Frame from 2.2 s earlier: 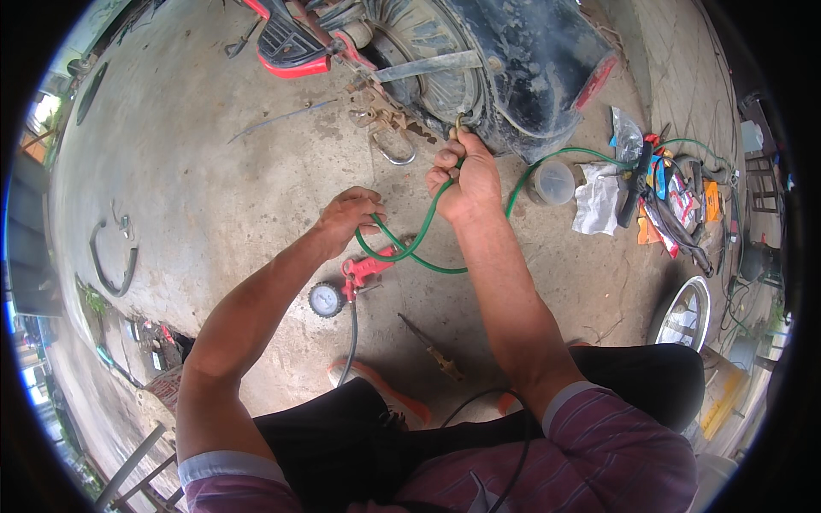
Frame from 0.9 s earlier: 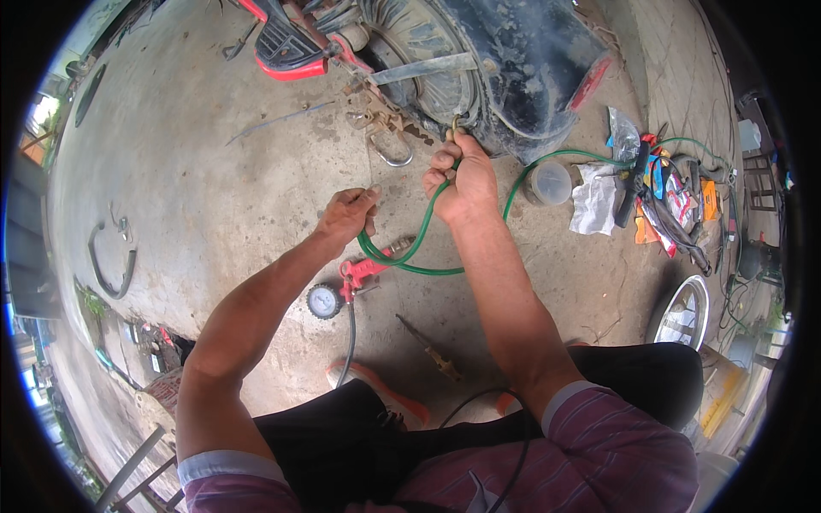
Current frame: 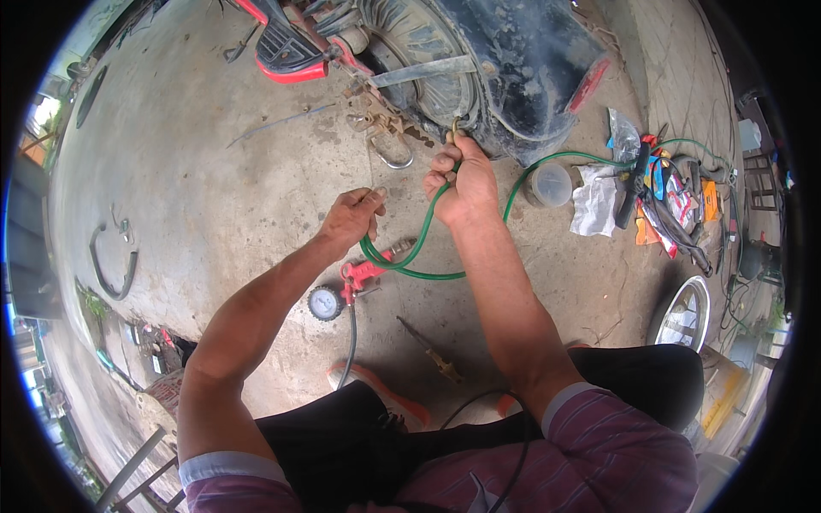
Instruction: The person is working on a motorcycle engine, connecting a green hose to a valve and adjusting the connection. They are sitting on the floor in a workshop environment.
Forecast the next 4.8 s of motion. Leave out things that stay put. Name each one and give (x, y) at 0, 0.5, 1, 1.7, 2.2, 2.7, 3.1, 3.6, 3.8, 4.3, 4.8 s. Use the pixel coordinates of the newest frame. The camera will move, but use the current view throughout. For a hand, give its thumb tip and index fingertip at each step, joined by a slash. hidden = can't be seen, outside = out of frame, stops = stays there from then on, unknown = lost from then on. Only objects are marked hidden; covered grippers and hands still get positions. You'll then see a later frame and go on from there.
green air hose: (423, 276) (423, 276) (424, 275) (425, 276) (426, 276) (425, 276) (424, 277) (430, 266) (432, 256) (433, 250) (428, 241)

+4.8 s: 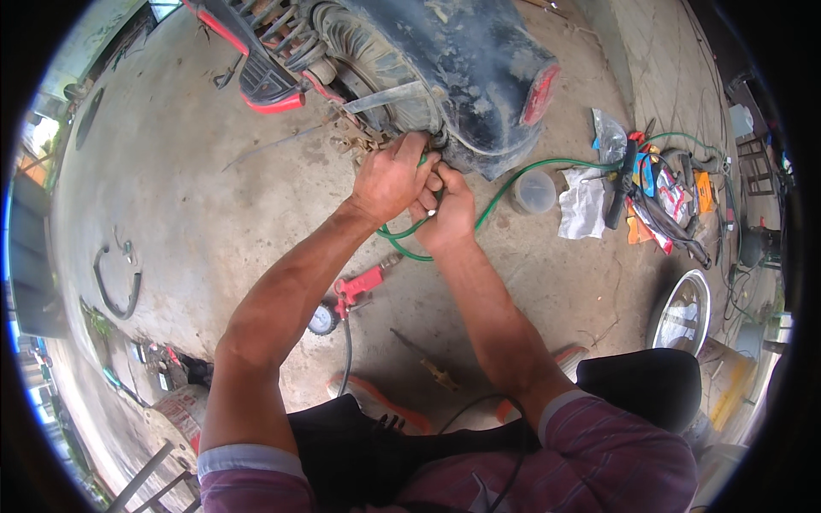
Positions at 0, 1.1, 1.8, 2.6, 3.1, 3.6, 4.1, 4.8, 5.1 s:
right hand: (442, 162)/(442, 179) (467, 177)/(436, 166) (460, 197)/(453, 202) (398, 214)/(401, 212) (428, 196)/(428, 197) (435, 169)/(430, 169) (431, 166)/(427, 169) (432, 163)/(424, 163) (427, 167)/(421, 163)

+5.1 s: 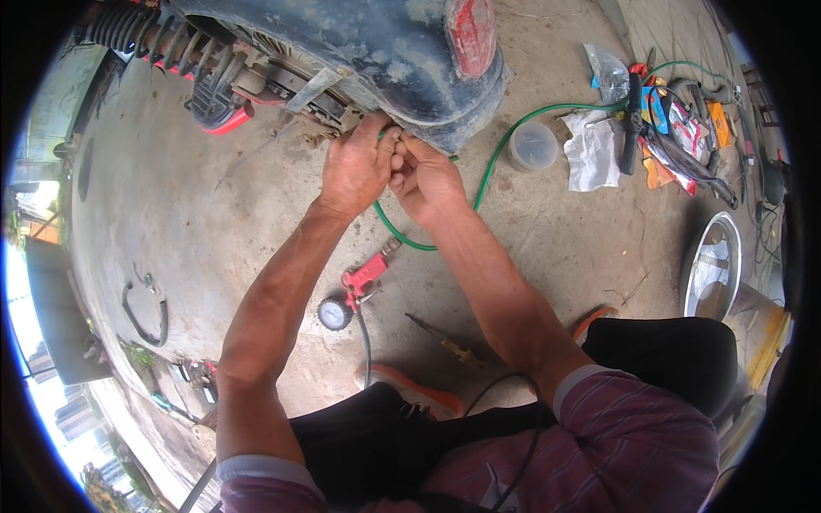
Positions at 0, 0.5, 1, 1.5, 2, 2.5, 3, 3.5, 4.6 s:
green air hose: (412, 244) (414, 245) (414, 245) (413, 245) (417, 247) (418, 251) (410, 255) (418, 273) (429, 248)
left hand: (394, 130)/(386, 125) (391, 127)/(385, 126) (392, 126)/(386, 124) (389, 129)/(387, 121) (389, 129)/(385, 123) (382, 143)/(382, 134) (358, 154)/(362, 164) (344, 147)/(370, 178) (394, 116)/(396, 128)
right hand: (407, 142)/(399, 139) (415, 138)/(404, 141) (408, 139)/(401, 142) (403, 133)/(401, 139) (405, 133)/(403, 137) (407, 140)/(406, 144) (424, 201)/(421, 206) (428, 188)/(420, 190) (430, 172)/(422, 173)

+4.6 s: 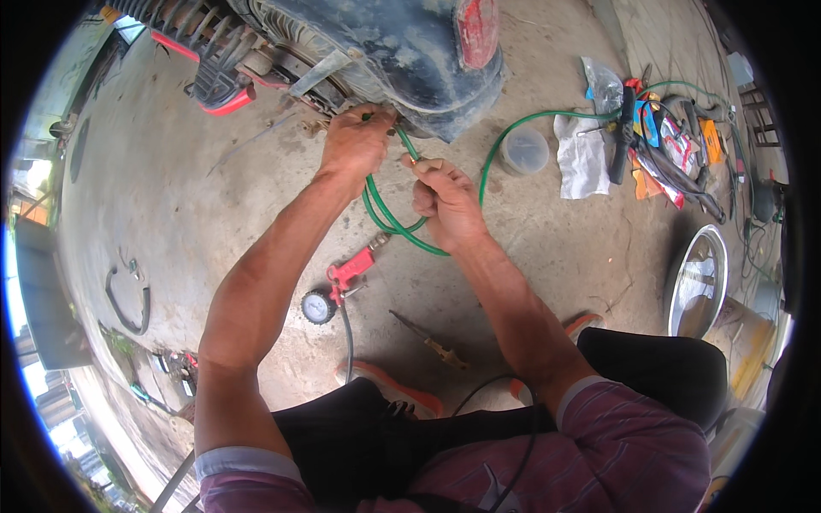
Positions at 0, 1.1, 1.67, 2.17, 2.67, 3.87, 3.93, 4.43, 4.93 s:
right hand: (423, 167)/(416, 167) (412, 154)/(408, 157) (406, 151)/(401, 157) (407, 149)/(402, 155) (407, 149)/(406, 151) (410, 145)/(404, 146) (409, 143)/(404, 145) (410, 138)/(406, 144) (412, 137)/(411, 139)

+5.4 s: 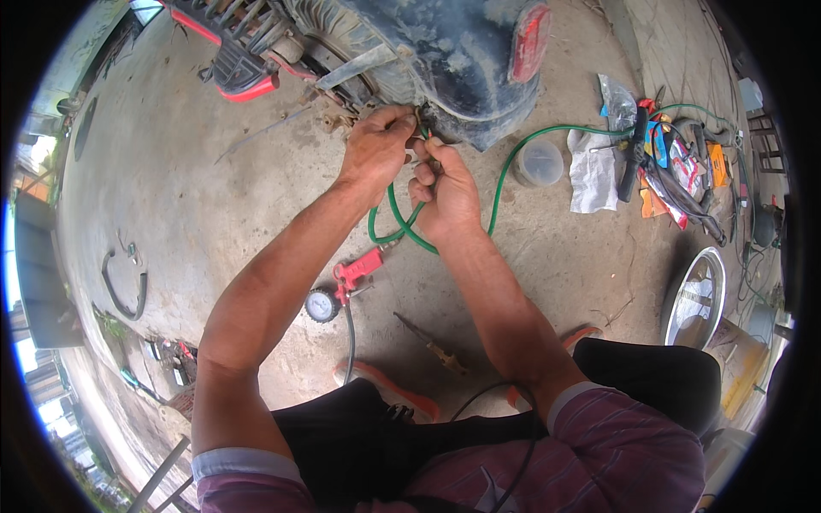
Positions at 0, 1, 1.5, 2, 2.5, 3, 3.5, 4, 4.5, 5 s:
right hand: (433, 141)/(431, 144) (433, 141)/(433, 144) (431, 143)/(429, 146) (433, 141)/(429, 147) (432, 142)/(435, 149) (429, 149)/(427, 152) (426, 143)/(423, 144) (422, 143)/(421, 144) (422, 142)/(417, 141) (421, 135)/(414, 136)

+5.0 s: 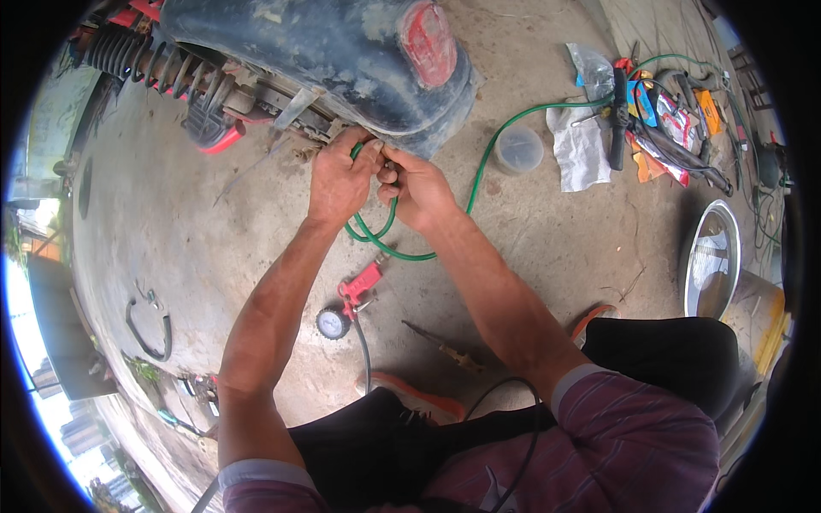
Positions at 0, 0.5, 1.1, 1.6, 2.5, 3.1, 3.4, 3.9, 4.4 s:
green air hose: (400, 255) (402, 257) (405, 259) (407, 261) (405, 279) (409, 279) (412, 279) (413, 278) (418, 272)
small metal valve core tool: hidden hidden hidden hidden (400, 171) (419, 182) (407, 182) (393, 184) (401, 165)
left hand: (372, 145)/(373, 144) (373, 145)/(376, 139) (371, 147)/(372, 140) (372, 151)/(374, 143) (364, 206)/(358, 219) (366, 200)/(365, 208) (376, 184)/(377, 182) (386, 176)/(385, 179) (376, 143)/(379, 157)
right hand: (389, 148)/(384, 150) (387, 147)/(387, 153) (392, 140)/(391, 158) (403, 154)/(397, 161) (409, 182)/(412, 170) (414, 183)/(418, 174) (407, 188)/(411, 180) (395, 195)/(400, 191) (408, 183)/(408, 183)

